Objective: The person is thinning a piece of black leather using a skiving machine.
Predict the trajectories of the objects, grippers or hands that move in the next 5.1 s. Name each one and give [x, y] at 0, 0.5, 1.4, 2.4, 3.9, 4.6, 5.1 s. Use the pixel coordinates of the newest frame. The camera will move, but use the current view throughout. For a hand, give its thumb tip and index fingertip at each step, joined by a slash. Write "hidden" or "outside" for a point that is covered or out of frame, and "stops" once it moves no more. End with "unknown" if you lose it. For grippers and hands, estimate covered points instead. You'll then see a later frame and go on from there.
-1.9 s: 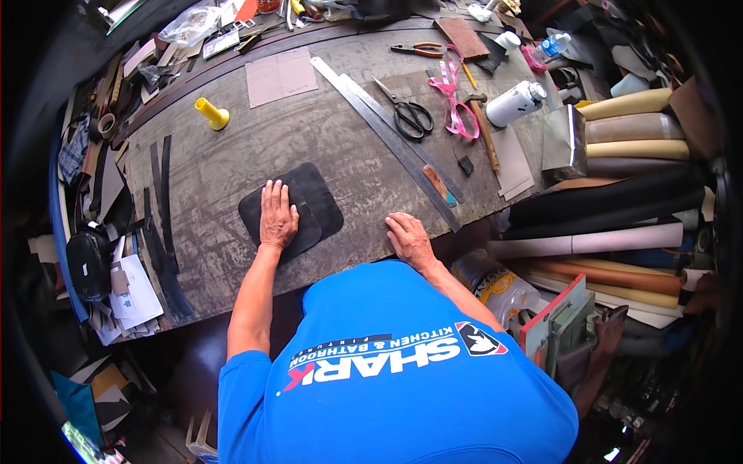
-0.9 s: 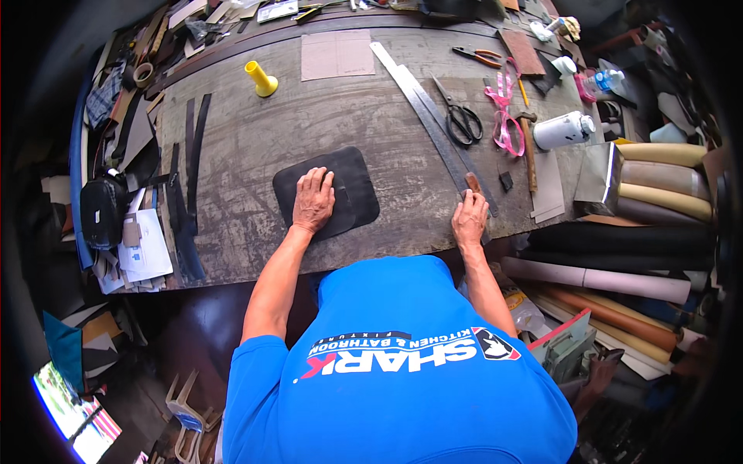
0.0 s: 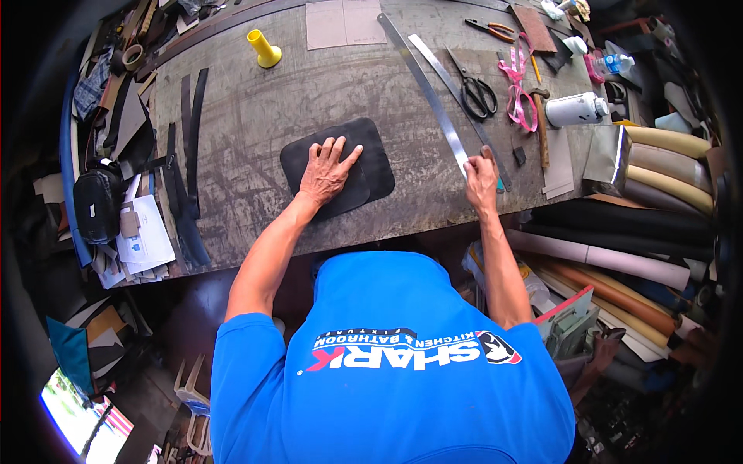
long steel ruler: [437, 107] [379, 170] [370, 182] [367, 206] stops
left hand: [342, 167]/[361, 147] [342, 170]/[359, 152] [339, 171]/[352, 155] [344, 160]/[335, 131] [338, 157]/[334, 129] [278, 166]/[294, 151] [278, 167]/[294, 149]
right hand: [465, 166]/[466, 163] [410, 246]/[413, 250] [392, 252]/[402, 245] [379, 251]/[390, 244] [373, 249]/[394, 241] [317, 235]/[333, 215] [317, 235]/[334, 217]

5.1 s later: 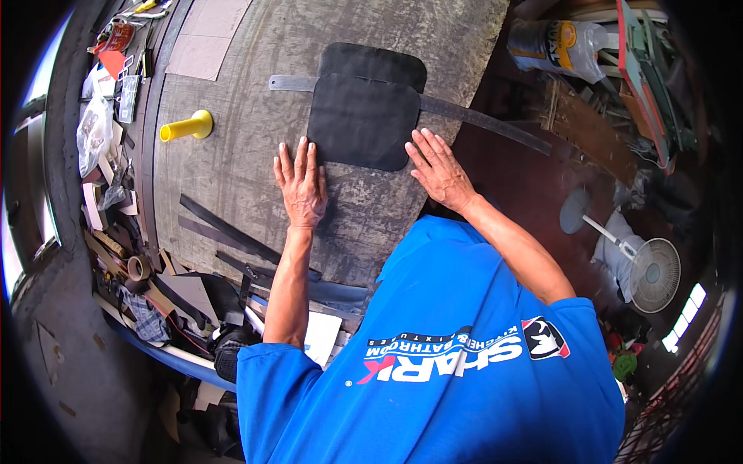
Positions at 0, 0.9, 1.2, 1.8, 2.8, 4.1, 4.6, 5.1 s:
left hand: [321, 167]/[312, 142] [353, 181]/[332, 159] [355, 180]/[332, 156] unknown
right hand: [415, 172]/[409, 143] [414, 188]/[400, 168] [416, 188]/[401, 168] [415, 189]/[401, 168] [415, 190]/[395, 171] unknown

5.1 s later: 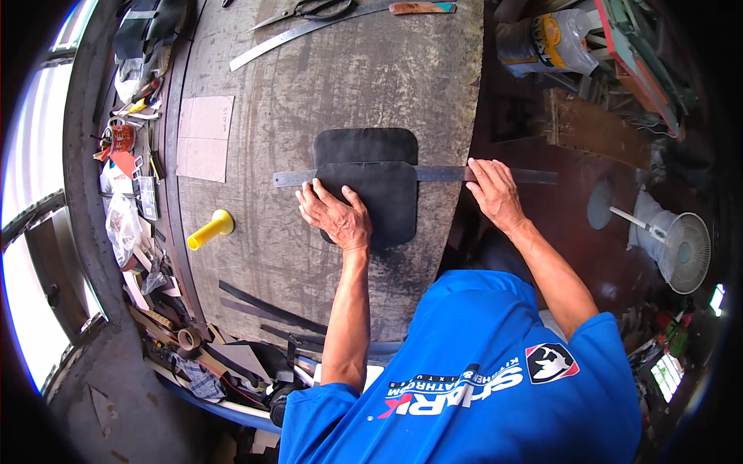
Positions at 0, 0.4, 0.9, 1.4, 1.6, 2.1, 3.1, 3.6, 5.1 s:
right hand: [474, 183]/[475, 160] [475, 182]/[475, 159] [470, 181]/[470, 164] [477, 182]/[472, 168] [477, 181]/[473, 168] [476, 181]/[473, 169] [476, 181]/[472, 169] [477, 182]/[473, 169] [442, 174]/[428, 165]

